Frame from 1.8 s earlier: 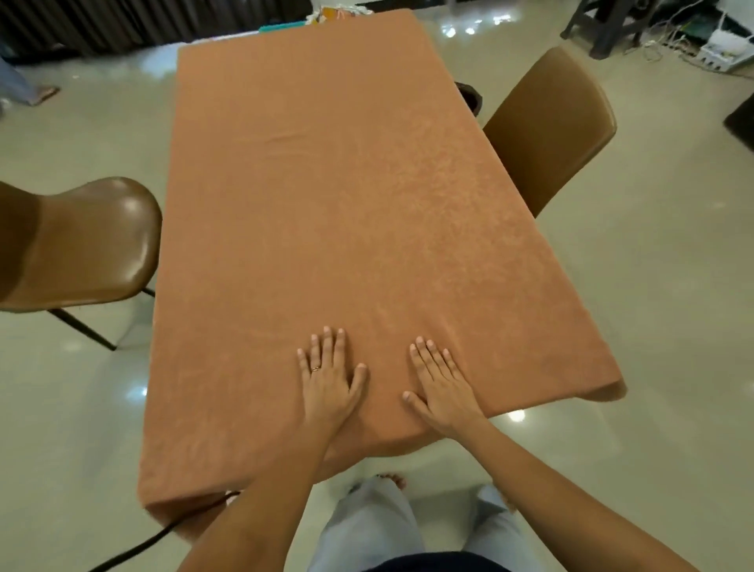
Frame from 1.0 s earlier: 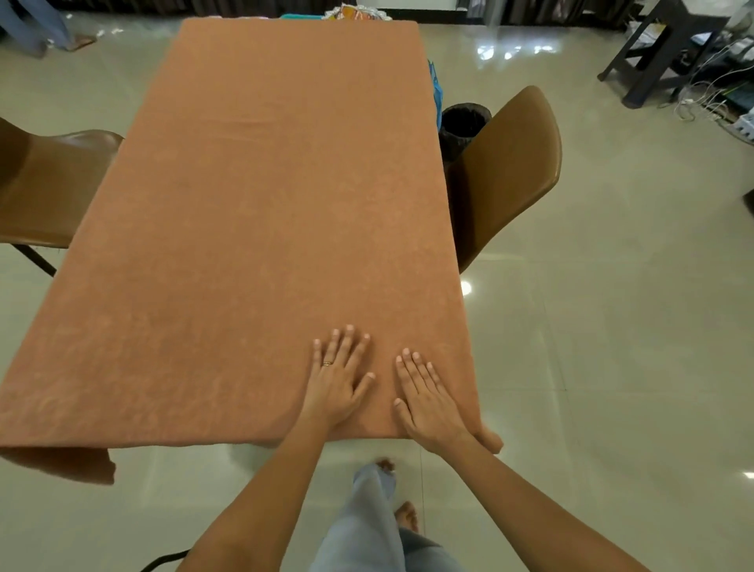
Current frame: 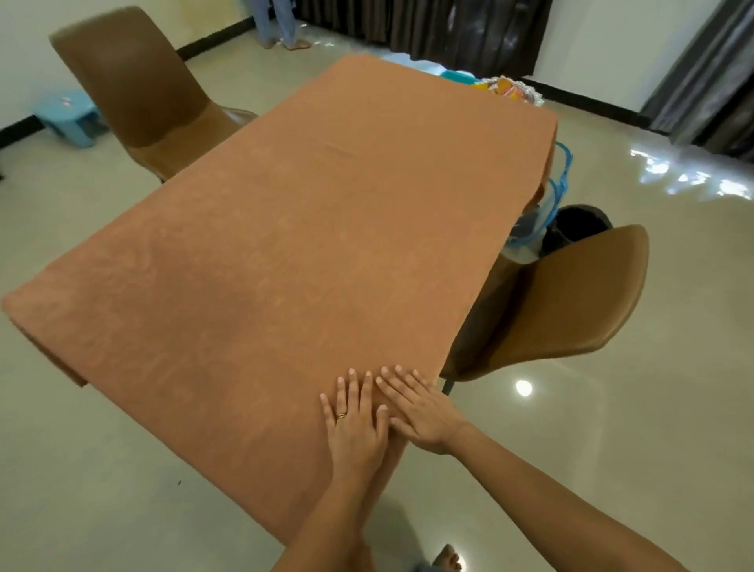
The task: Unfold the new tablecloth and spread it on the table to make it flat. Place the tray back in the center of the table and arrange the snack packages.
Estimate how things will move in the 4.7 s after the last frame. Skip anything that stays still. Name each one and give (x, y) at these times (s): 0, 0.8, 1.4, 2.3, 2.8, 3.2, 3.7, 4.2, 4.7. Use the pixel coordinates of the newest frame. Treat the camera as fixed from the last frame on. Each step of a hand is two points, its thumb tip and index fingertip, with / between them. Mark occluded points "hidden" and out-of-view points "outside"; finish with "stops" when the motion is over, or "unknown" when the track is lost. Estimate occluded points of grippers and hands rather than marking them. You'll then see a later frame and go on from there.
left hand: (382, 409)/(368, 381) (410, 336)/(387, 316) (447, 300)/(415, 292) (487, 209)/(456, 210) (495, 187)/(470, 182) (492, 189)/(467, 187) (502, 138)/(480, 131) (507, 100)/(495, 100) (499, 89)/(489, 89)
right hand: (389, 412)/(381, 375) (445, 294)/(435, 267) (486, 228)/(471, 209) (508, 185)/(493, 167) (530, 131)/(521, 113) (537, 115)/(531, 103) (522, 119)/(512, 99) (522, 102)/(511, 92) (532, 93)/(538, 87)

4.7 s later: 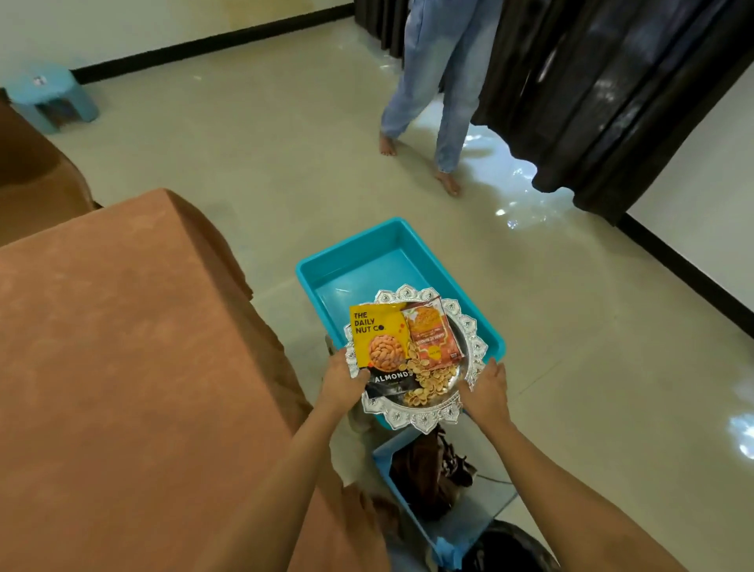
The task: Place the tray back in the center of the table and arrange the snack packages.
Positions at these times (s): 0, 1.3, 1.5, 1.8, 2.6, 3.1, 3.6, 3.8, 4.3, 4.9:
silver pedestal tray: (416, 357) (158, 372) outside outside outside outside stops
yellow almond packet: (383, 348) (383, 348) (383, 348) (383, 348) (383, 348) outside outside outside outside (23, 461)
orange snack packet: (432, 334) (432, 334) (432, 334) (432, 334) (432, 334) outside outside outside outside (21, 446)
left hand: (367, 371)/(361, 350) (43, 487)/(50, 466) outside outside outside outside unknown
right hand: (460, 381)/(491, 362) (274, 334)/(304, 299) (101, 421)/(132, 371) outside outside outside outside outside outside (41, 480)/(65, 447)

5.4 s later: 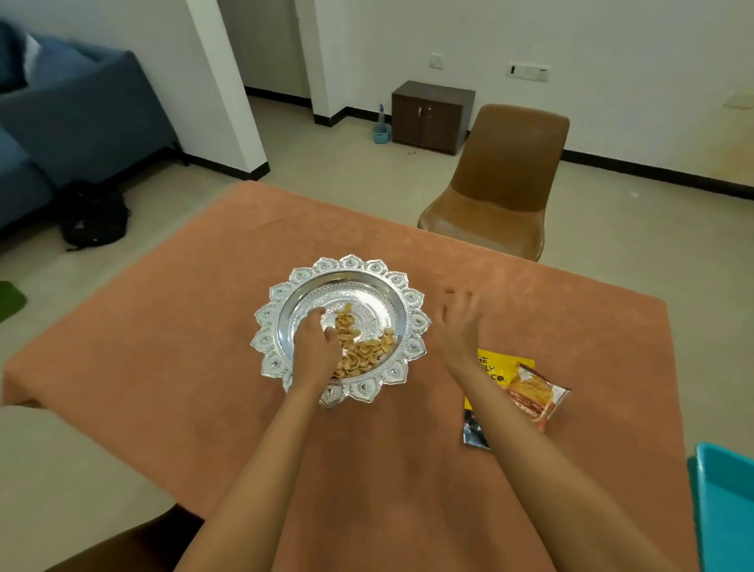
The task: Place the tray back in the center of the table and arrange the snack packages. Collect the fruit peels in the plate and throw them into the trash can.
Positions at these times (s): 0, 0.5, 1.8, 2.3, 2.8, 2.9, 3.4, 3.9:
pile of tan peels: (359, 349) (334, 344) (337, 343) (317, 312) (313, 313) (300, 310) (271, 314) (267, 318)
left hand: (326, 328)/(323, 311) (312, 336)/(323, 321) (312, 316)/(318, 317) (326, 298)/(344, 294) (318, 305)/(323, 290) (308, 302)/(313, 287) (275, 302)/(283, 288) (271, 306)/(280, 292)
right hand: (431, 307)/(436, 298) (351, 316)/(350, 320) (340, 295)/(344, 309) (330, 291)/(318, 302) (360, 283)/(345, 285) (373, 297)/(367, 306) (323, 323)/(333, 321) (294, 364)/(295, 354)

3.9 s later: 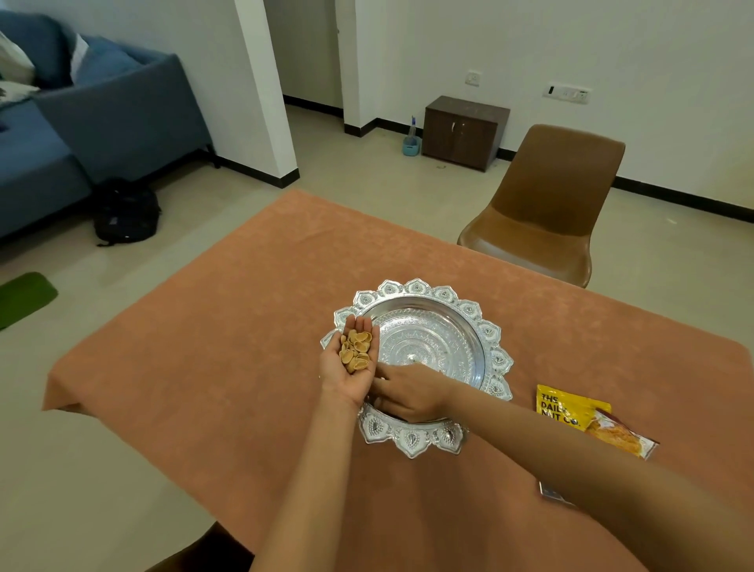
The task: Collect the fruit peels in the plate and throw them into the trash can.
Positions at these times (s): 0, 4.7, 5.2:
right hand: (372, 398)/(368, 385) outside outside

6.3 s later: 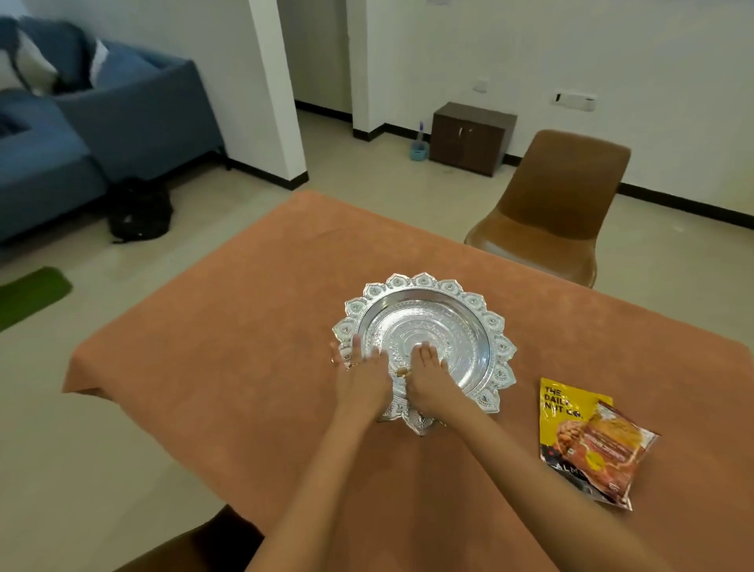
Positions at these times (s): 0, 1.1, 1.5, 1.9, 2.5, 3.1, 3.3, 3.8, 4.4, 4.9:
small bunch of peel scraps: (403, 373) (416, 390) (447, 351) (475, 341) (440, 375) (462, 352) (474, 362) (652, 507) outside outside
left hand: (381, 366)/(384, 344) (355, 371)/(370, 339) (379, 368)/(388, 345) (415, 385)/(423, 378) (418, 363)/(424, 368) (418, 352)/(422, 343) (455, 346)/(454, 339) (659, 503)/(677, 508) outside outside
right hand: (410, 380)/(411, 347) (422, 386)/(418, 388) (440, 357)/(442, 357) (467, 332)/(464, 329) (444, 371)/(446, 370) (460, 343)/(462, 336) (473, 349)/(469, 345) (657, 499)/(642, 476) outside outside

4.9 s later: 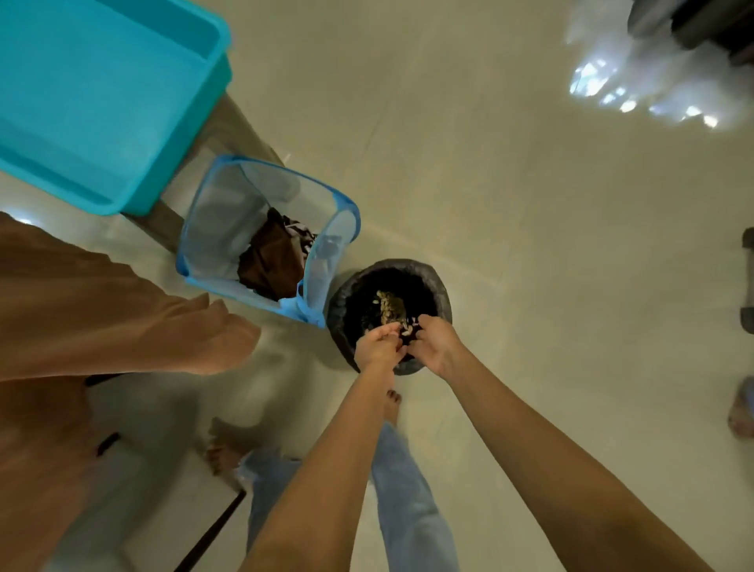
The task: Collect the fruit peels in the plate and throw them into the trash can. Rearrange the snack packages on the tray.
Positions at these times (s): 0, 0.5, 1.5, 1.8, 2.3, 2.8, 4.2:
left hand: (396, 339)/(401, 330) (391, 323)/(395, 322) outside unknown
right hand: (416, 325)/(403, 321) (407, 325)/(401, 320) outside unknown

